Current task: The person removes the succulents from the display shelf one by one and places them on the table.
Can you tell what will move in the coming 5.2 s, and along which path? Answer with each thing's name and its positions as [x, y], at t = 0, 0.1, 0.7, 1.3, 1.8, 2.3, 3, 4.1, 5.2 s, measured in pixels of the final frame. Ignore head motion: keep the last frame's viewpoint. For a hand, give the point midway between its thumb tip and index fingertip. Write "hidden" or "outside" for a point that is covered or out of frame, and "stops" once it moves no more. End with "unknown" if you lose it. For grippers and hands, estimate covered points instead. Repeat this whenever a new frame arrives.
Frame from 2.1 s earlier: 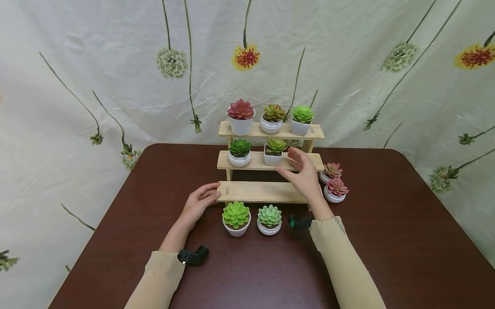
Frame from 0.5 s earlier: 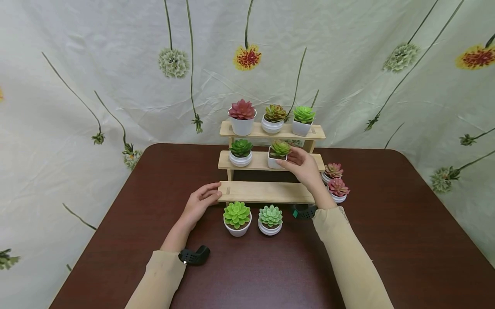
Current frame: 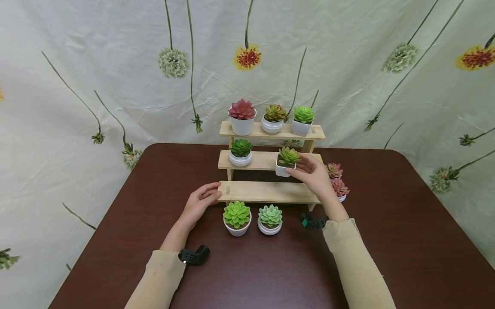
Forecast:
olive-green succulent in square white pot: [287, 161] [289, 164] [297, 181] [299, 201] [299, 208] [302, 213] [301, 217] stops
right hand: [282, 160] [284, 163] [290, 182] [292, 201] [293, 209] [296, 213] [294, 217] [294, 198] [274, 165]

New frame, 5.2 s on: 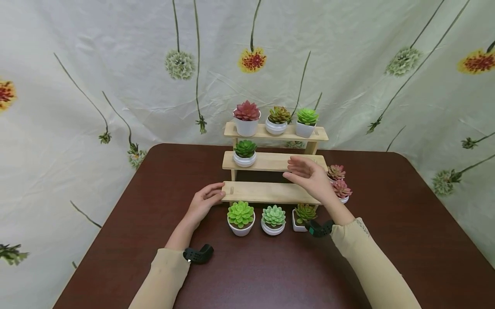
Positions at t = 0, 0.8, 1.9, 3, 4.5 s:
dark green succulent in round white pot: [245, 154] [245, 154] [245, 153] [264, 154] [318, 157]
right hand: [278, 165] [254, 157] [235, 154] [253, 155] [307, 158]

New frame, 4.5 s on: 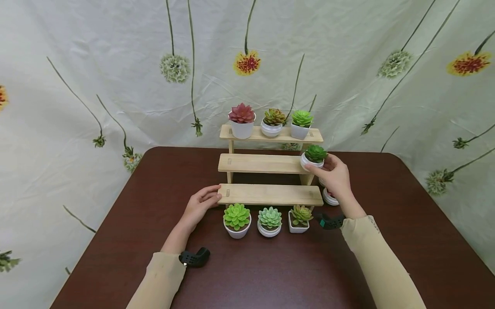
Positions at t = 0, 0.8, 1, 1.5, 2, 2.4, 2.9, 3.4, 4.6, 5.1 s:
dark green succulent in round white pot: [313, 158] [346, 162] [352, 164] [356, 170] [354, 177] stops
right hand: [303, 160] [333, 164] [339, 165] [346, 171] [345, 178] [342, 181] [339, 179] [345, 169] [318, 137] [305, 131]

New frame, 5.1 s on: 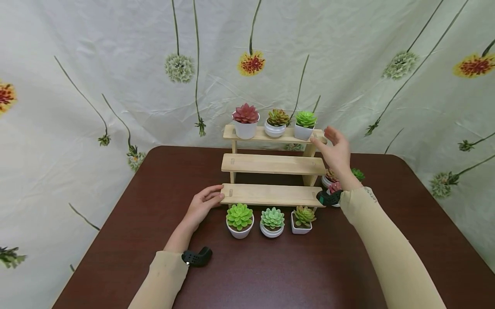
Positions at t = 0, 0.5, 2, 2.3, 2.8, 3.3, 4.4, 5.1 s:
bright green succulent in angular white pot: [305, 125] [305, 125] [305, 126] [309, 129] [322, 135] [337, 148] [364, 174] [367, 186]
right hand: [309, 132] [306, 129] [299, 127] [304, 131] [317, 139] [333, 152] [356, 179] [357, 190]

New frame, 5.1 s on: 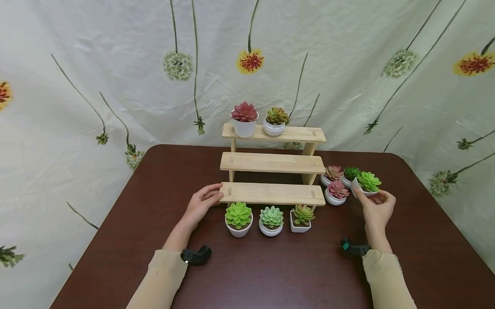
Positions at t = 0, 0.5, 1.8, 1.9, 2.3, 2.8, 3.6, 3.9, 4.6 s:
bright green succulent in angular white pot: [366, 185] [364, 189] [359, 192] stops
right hand: [356, 188] [354, 193] [350, 197] [350, 196] [351, 195] [355, 190] [352, 165] [341, 149] [308, 128]

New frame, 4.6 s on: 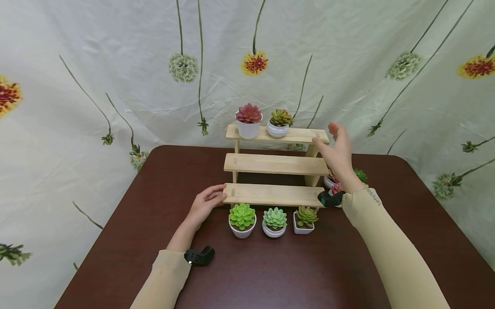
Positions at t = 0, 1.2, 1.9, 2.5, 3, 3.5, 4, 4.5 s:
yellow-brown succulent in round white pot: [279, 123] [280, 123] [281, 123] [308, 123] [334, 127] [359, 137] [377, 153] [381, 169]
right hand: [312, 130] [272, 123] [272, 124] [297, 125] [322, 128] [348, 137] [366, 153] [372, 170]

